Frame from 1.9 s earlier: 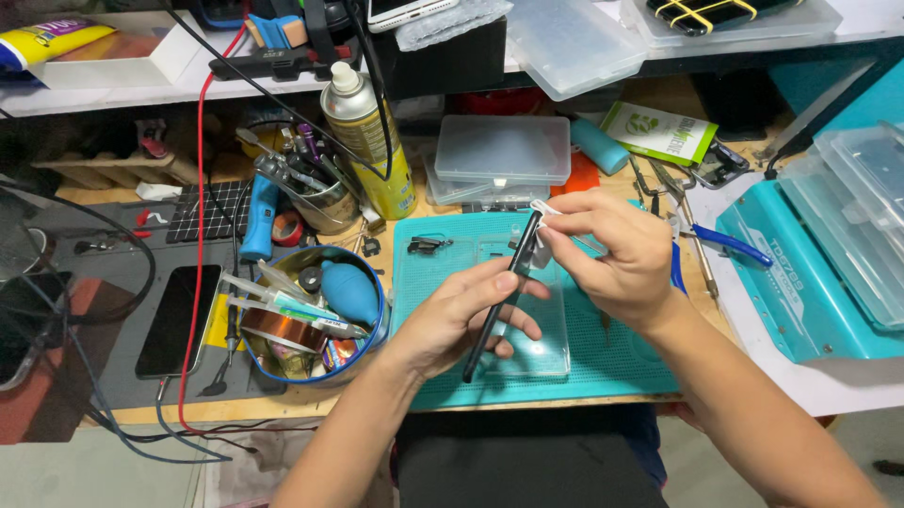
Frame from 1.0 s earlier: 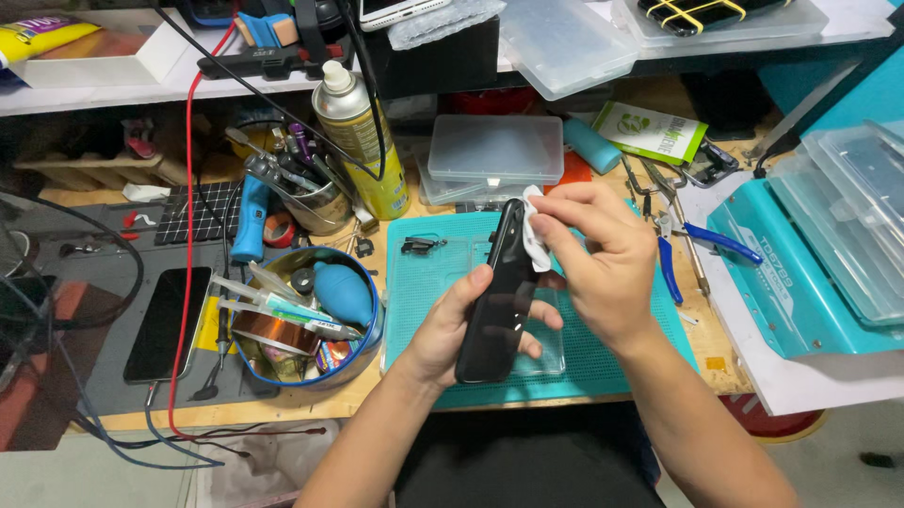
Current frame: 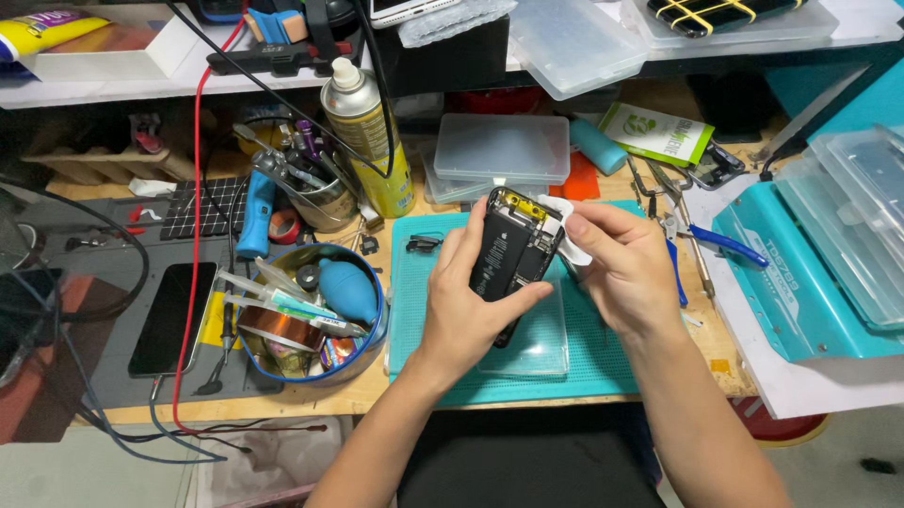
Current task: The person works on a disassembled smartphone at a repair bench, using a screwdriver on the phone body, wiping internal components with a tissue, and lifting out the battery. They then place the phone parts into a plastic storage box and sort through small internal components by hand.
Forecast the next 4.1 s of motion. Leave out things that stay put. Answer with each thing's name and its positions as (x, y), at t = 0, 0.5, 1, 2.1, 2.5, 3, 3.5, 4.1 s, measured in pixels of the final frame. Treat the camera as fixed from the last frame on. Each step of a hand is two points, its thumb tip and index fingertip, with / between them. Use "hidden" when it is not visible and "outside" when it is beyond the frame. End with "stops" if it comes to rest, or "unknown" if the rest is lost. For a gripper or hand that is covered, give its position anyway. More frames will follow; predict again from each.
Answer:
opened black smartphone: (514, 261) (513, 252) (509, 250) (496, 249) (521, 292) (526, 293) stops
crumpled white tissue: (568, 233) (554, 224) (556, 229) hidden hidden hidden (680, 232) (680, 232)
left hand: (544, 289)/(481, 192) (539, 290)/(479, 194) (529, 289)/(478, 190) (474, 260)/(460, 226) (522, 335)/(512, 220) (532, 342)/(526, 228) (539, 341)/(535, 238) (539, 340)/(532, 262)
right hand: (577, 223)/(562, 208) (570, 231)/(559, 212) (566, 227)/(559, 221) (536, 309)/(541, 228) (556, 338)/(536, 259) (664, 240)/(664, 230) (614, 276)/(629, 278) (614, 288)/(637, 284)

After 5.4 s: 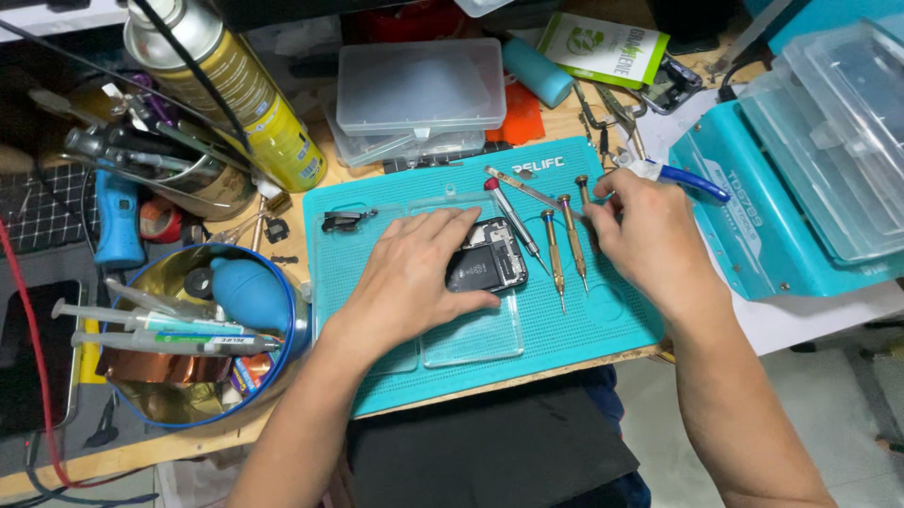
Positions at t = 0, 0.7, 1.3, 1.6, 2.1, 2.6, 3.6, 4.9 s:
opened black smartphone: (475, 260) (473, 259) (474, 259) (475, 258) (475, 258) (475, 256) (481, 251) (446, 217)
brass precision screwdriver: (573, 240) (571, 239) (554, 212) (543, 219) (533, 219) (519, 219) hidden (601, 240)
left hand: (491, 308)/(475, 209) (490, 304)/(472, 204) (490, 308)/(472, 207) (489, 307)/(473, 208) (489, 304)/(475, 207) (490, 303)/(476, 207) (464, 298)/(471, 175) (456, 236)/(442, 195)
right hand: (581, 214)/(596, 202) (583, 230)/(604, 219) (547, 228)/(563, 159) (535, 231)/(538, 168) (529, 233)/(524, 174) (527, 228)/(509, 183) (524, 224)/(520, 170) (492, 234)/(480, 216)

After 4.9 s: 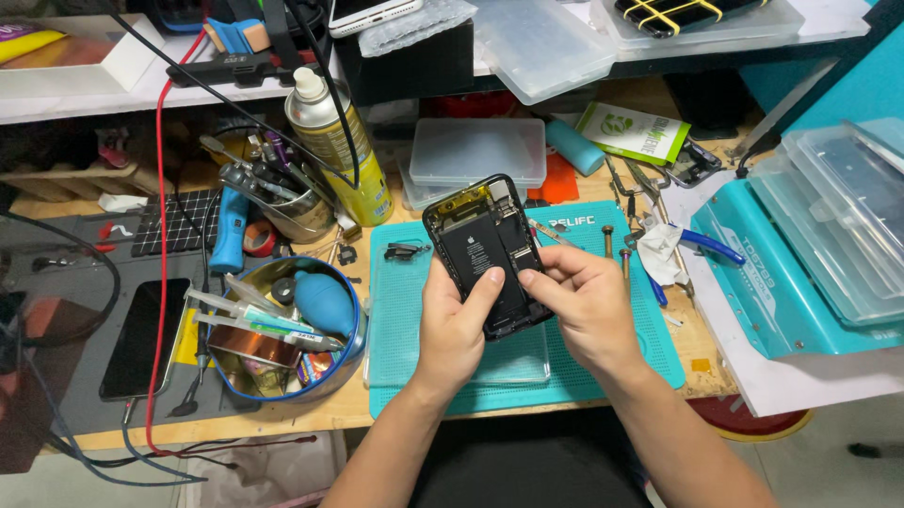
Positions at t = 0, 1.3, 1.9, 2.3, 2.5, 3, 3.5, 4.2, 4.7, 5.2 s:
opened black smartphone: (489, 257) (482, 253) (480, 253) (484, 254) (485, 257) (483, 260) (480, 260) (479, 269) (471, 259) (474, 260)
left hand: (497, 271)/(488, 237) (488, 267)/(477, 228) (486, 267)/(475, 229) (487, 271)/(476, 230) (490, 273)/(478, 232) (488, 276)/(475, 232) (488, 277)/(474, 235) (500, 290)/(481, 258) (478, 266)/(467, 240) (485, 269)/(471, 240)
right hand: (527, 275)/(518, 259) (514, 271)/(507, 259) (513, 267)/(505, 256) (512, 269)/(506, 259) (514, 269)/(506, 260) (517, 272)/(507, 265) (513, 276)/(506, 266) (514, 287)/(511, 276) (518, 285)/(498, 268) (519, 282)/(500, 269)

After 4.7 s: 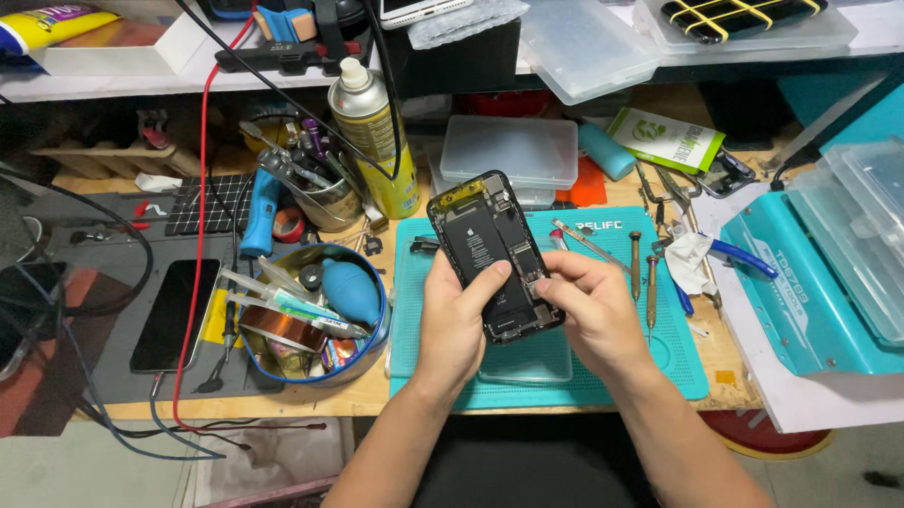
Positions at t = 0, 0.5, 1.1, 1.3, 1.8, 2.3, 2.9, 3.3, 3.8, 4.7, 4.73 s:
left hand: (503, 264)/(493, 238) (510, 268)/(498, 238) (508, 275)/(496, 242) (510, 275)/(496, 241) (519, 292)/(497, 251) (519, 289)/(495, 253) (521, 292)/(496, 255) (522, 291)/(495, 251) (505, 275)/(487, 248) (513, 279)/(493, 244) (513, 280)/(494, 244)

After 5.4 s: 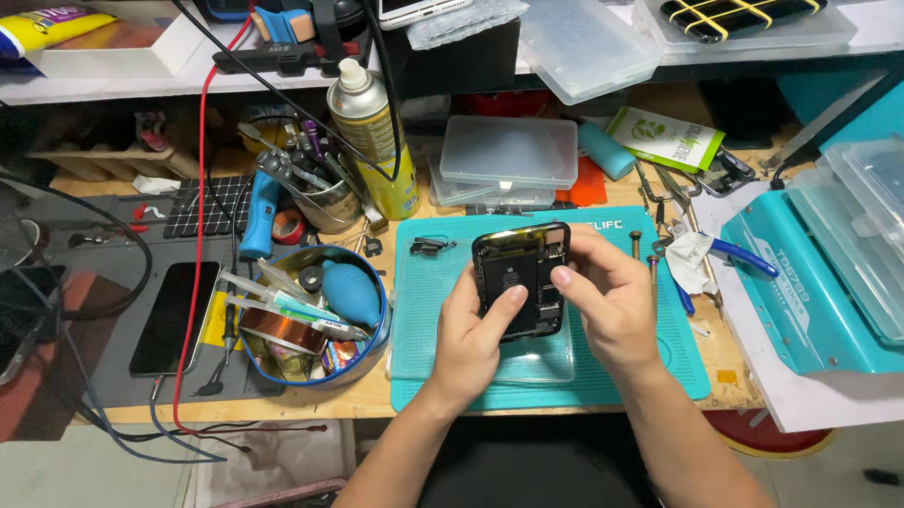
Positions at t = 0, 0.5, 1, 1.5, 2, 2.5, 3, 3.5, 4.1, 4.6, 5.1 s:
opened black smartphone: (520, 281) (529, 291) (529, 293) (526, 291) (517, 285) (520, 284) (521, 286) (522, 290) (522, 289) (488, 251) (539, 240)
left hand: (518, 291)/(518, 257) (527, 303)/(525, 274) (527, 306)/(526, 279) (527, 305)/(526, 278) (517, 291)/(517, 260) (519, 289)/(521, 256) (521, 294)/(520, 263) (522, 299)/(519, 265) (523, 298)/(521, 266) (486, 258)/(485, 228) (452, 244)/(410, 211)
right hand: (556, 273)/(548, 240) (553, 279)/(551, 255) (558, 278)/(554, 256) (556, 277)/(551, 252) (554, 279)/(541, 238) (556, 259)/(540, 232) (555, 260)/(543, 237) (558, 265)/(543, 244) (559, 265)/(544, 244) (531, 267)/(546, 195) (569, 293)/(581, 177)

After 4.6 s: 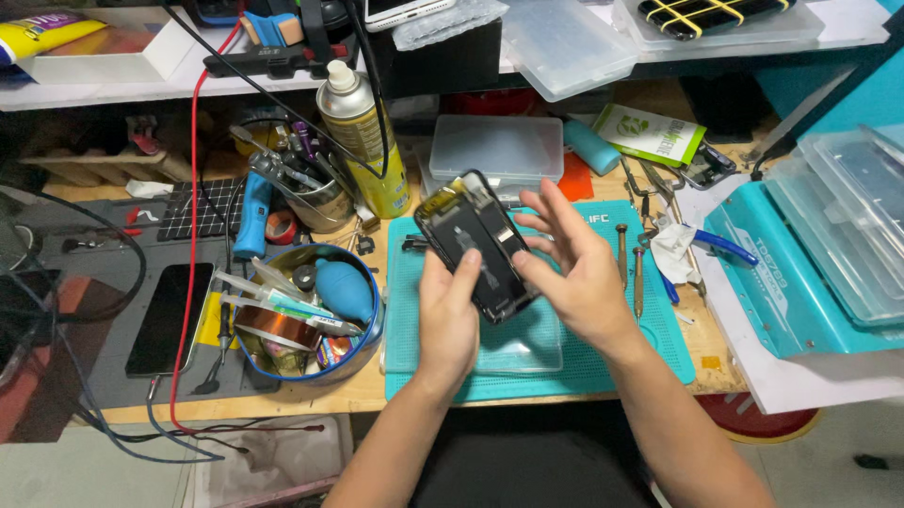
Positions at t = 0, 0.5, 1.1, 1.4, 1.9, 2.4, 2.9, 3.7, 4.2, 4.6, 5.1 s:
opened black smartphone: (479, 247) (528, 235) (585, 211) (592, 213) (537, 248) (558, 272) (524, 295) stops
small black phone component: (414, 244) (414, 244) (414, 244) (414, 244) (414, 244) (414, 244) hidden hidden hidden (499, 275) (521, 296)
left hand: (476, 254)/(475, 225) (443, 241)/(401, 209) (442, 250)/(429, 211) (436, 238)/(433, 196) (440, 246)/(436, 204) (435, 278)/(428, 249) (430, 251)/(431, 242) (438, 266)/(448, 237) (418, 248)/(418, 240) (498, 282)/(479, 269) (427, 250)/(417, 239)
right hand: (521, 261)/(534, 191) (559, 286)/(568, 173) (602, 262)/(631, 149) (609, 261)/(642, 149) (564, 292)/(563, 185) (585, 318)/(568, 219) (513, 335)/(530, 253) (485, 318)/(524, 253) (486, 297)/(521, 250) (556, 250)/(566, 231) (526, 269)/(524, 247)

